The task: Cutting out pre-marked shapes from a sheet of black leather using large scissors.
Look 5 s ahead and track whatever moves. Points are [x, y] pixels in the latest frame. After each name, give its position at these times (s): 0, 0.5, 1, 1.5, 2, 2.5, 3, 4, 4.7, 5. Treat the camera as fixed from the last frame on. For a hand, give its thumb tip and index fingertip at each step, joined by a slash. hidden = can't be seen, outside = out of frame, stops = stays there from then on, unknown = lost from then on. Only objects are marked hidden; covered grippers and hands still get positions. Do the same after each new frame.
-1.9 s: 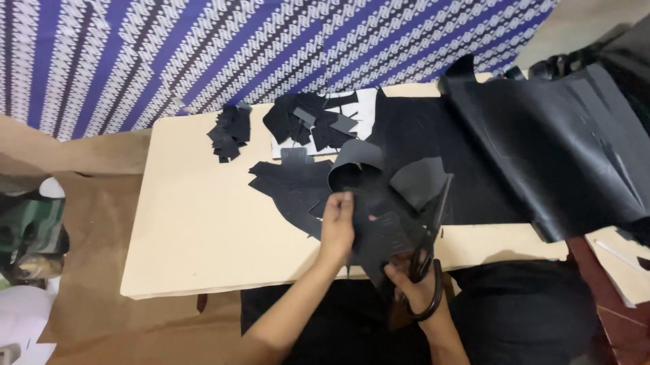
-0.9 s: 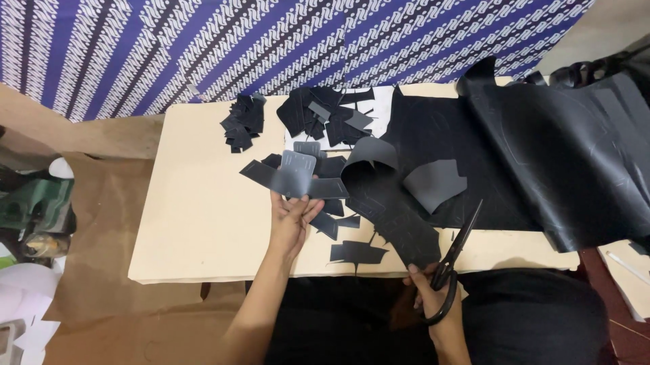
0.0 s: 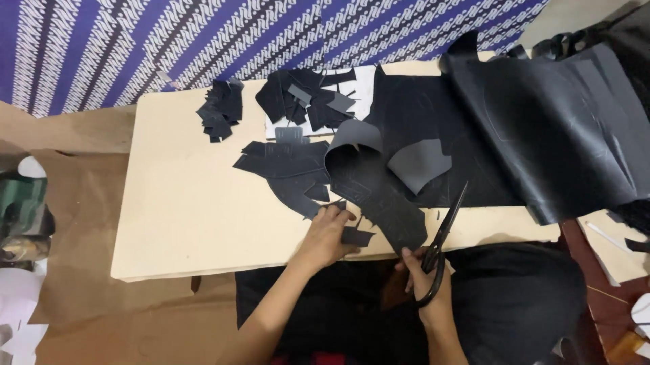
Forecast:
long curled black leather strip: [372, 191] [374, 192] [375, 192] [374, 189] [374, 188] [374, 190] [373, 190] [376, 187] [338, 147] [354, 137]
small black leather scrap: [353, 237] [347, 201] [329, 190] [324, 95] hidden hidden hidden hidden hidden hidden
small leather scrap with thin tail: hidden [338, 222] [338, 222] [338, 222] [339, 213] [348, 213] [336, 216] [325, 85] hidden hidden
left hand: [357, 244]/[353, 220] [341, 209]/[345, 194] [321, 198]/[329, 196] [320, 112]/[320, 99] [344, 221]/[325, 204] [348, 214]/[355, 212] [320, 230]/[328, 231] [342, 107]/[326, 101] [313, 109]/[310, 106] [338, 135]/[342, 107]

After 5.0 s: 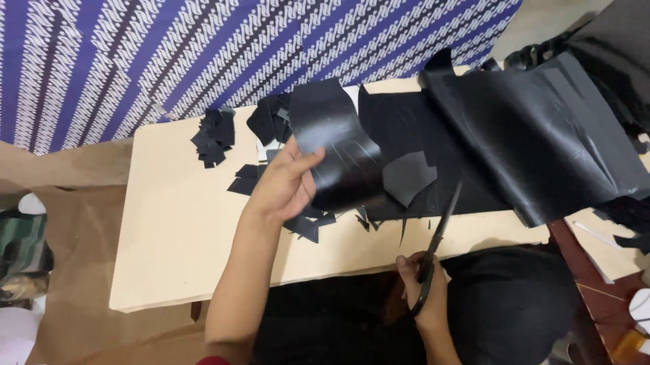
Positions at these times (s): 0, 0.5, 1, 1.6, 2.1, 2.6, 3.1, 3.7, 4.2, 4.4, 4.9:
large black scissors: [431, 253] [440, 230] [455, 228] [471, 251] [446, 230] [495, 248] [492, 251] [437, 244] [477, 243] [488, 245] [476, 240]
long curled black leather strip: [337, 152] [365, 255] [356, 268] [410, 219] [362, 188] [368, 162] stops
marked black leather piece with grey backing: [409, 176] [409, 176] [409, 176] [409, 176] [409, 176] [409, 176] [417, 163] [374, 237] [382, 240] [374, 248] [337, 209]
left hand: [322, 151]/[326, 125] [333, 181]/[362, 176] [354, 242]/[362, 201] [385, 267]/[364, 214] [352, 207]/[343, 190] [422, 204]/[391, 158] [384, 146]/[392, 142] [379, 213]/[378, 203] [382, 236]/[374, 209] [370, 239]/[362, 224] [362, 221]/[359, 209]
right hand: [400, 257]/[406, 258] [380, 252]/[402, 252] [426, 243]/[422, 237] [411, 241]/[435, 247] [387, 242]/[406, 237] [443, 240]/[458, 242] [442, 242]/[456, 247] [380, 270]/[408, 265] [409, 247]/[439, 243] [417, 245]/[449, 246] [419, 246]/[443, 244]

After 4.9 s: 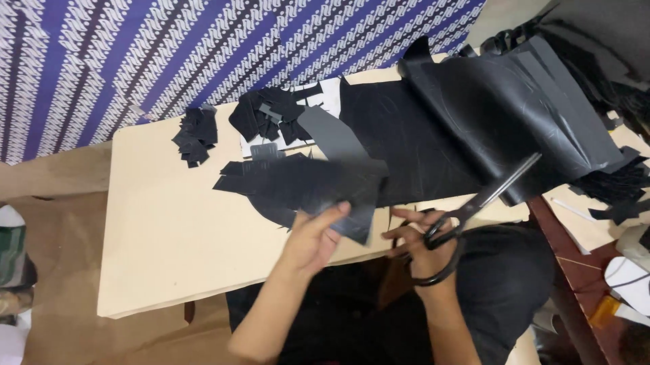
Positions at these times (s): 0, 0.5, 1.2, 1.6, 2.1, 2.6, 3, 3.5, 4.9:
large black scissors: [459, 217] [439, 230] [389, 272] [388, 269] [388, 269] [394, 276] [404, 276] [386, 283] [404, 266]
marked black leather piece with grey backing: [323, 195] [334, 204] [332, 197] [348, 200] [347, 193] [360, 212] [348, 194] [356, 207] [361, 242]
left hand: [349, 206]/[345, 194] [356, 211]/[344, 181] [344, 218]/[339, 178] [354, 222]/[351, 187] [356, 220]/[356, 185] [365, 243]/[371, 204] [354, 225]/[352, 181] [351, 240]/[358, 214] [383, 243]/[389, 261]
right hand: [405, 226]/[429, 224] [381, 251]/[401, 244] [381, 300]/[363, 276] [387, 301]/[366, 283] [375, 295]/[383, 309] [394, 299]/[379, 303] [409, 301]/[380, 291] [394, 315]/[372, 304] [405, 283]/[373, 297]

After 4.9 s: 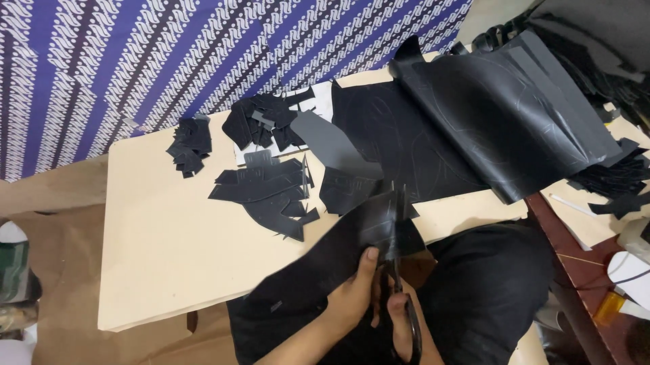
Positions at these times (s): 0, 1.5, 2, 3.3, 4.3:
large black scissors: [396, 272] [417, 235] [385, 273] [392, 273] [444, 220]
marked black leather piece with grey backing: [345, 251] [324, 205] [341, 229] [358, 259] [362, 221]
left hand: [373, 249]/[381, 266] [315, 190]/[317, 186] [335, 196]/[327, 190] [350, 219]/[352, 195] [352, 218]/[336, 171]
right hand: [396, 290]/[367, 304] [415, 252]/[398, 242] [380, 293]/[359, 276] [383, 292]/[364, 265] [387, 247]/[401, 242]

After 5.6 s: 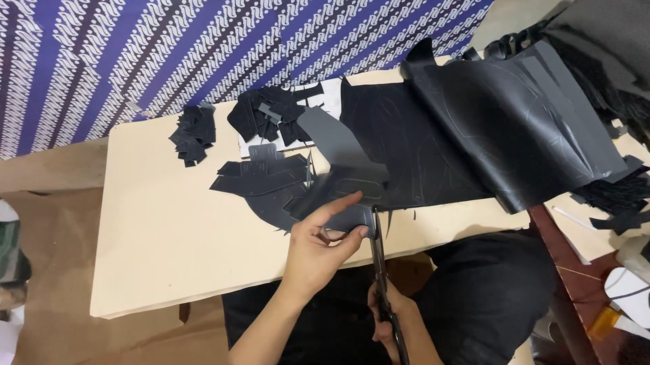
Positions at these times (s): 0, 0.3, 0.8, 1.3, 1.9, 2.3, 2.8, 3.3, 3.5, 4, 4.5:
large black scissors: [382, 279] [383, 277] [385, 280] [377, 288] [380, 289] [382, 288] [384, 290] [385, 287] [387, 287] [391, 296] [402, 304]
marked black leather piece with grey backing: [347, 201] [347, 202] [349, 201] [352, 199] [360, 223] [362, 223] [360, 223] [368, 219] stops
left hand: [363, 230]/[362, 196] [365, 228]/[362, 196] [368, 229]/[363, 196] [352, 213]/[355, 179] [360, 253]/[379, 196] [365, 254]/[381, 194] [365, 255]/[380, 193] [367, 252]/[380, 192] [366, 253]/[379, 191] [362, 235]/[371, 193] [356, 217]/[358, 204]
right hand: [373, 309]/[363, 303] [376, 289]/[368, 303] [372, 303]/[381, 321] [375, 300]/[373, 327] [395, 329]/[363, 321] [378, 288]/[375, 321] [377, 320]/[383, 337] [398, 321]/[369, 320] [394, 319]/[371, 319] [411, 322]/[373, 321] [406, 298]/[373, 309]

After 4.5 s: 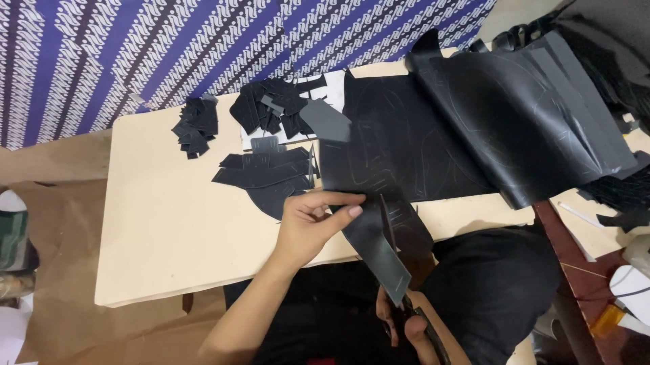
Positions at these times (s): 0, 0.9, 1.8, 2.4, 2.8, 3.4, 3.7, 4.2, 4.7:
large black scissors: [404, 298] [407, 279] [409, 276] [417, 253] [413, 258] [396, 266] [394, 274] [393, 276] [398, 274]
marked black leather piece with grey backing: [372, 208] [377, 213] [383, 220] [378, 223] [371, 204] [353, 179] [357, 172] [359, 173] [370, 196]
left hand: [357, 211]/[360, 197] [376, 238]/[373, 215] [380, 247]/[379, 220] [374, 248]/[376, 218] [356, 229]/[358, 200] [361, 203]/[350, 171] [362, 200]/[355, 168] [362, 202]/[356, 171] [372, 223]/[369, 191]
right hand: [408, 292]/[375, 303] [408, 298]/[384, 304] [405, 289]/[381, 273] [412, 290]/[385, 268] [418, 296]/[384, 301] [403, 304]/[382, 312] [391, 302]/[383, 313] [394, 307]/[388, 314] [404, 303]/[378, 300]

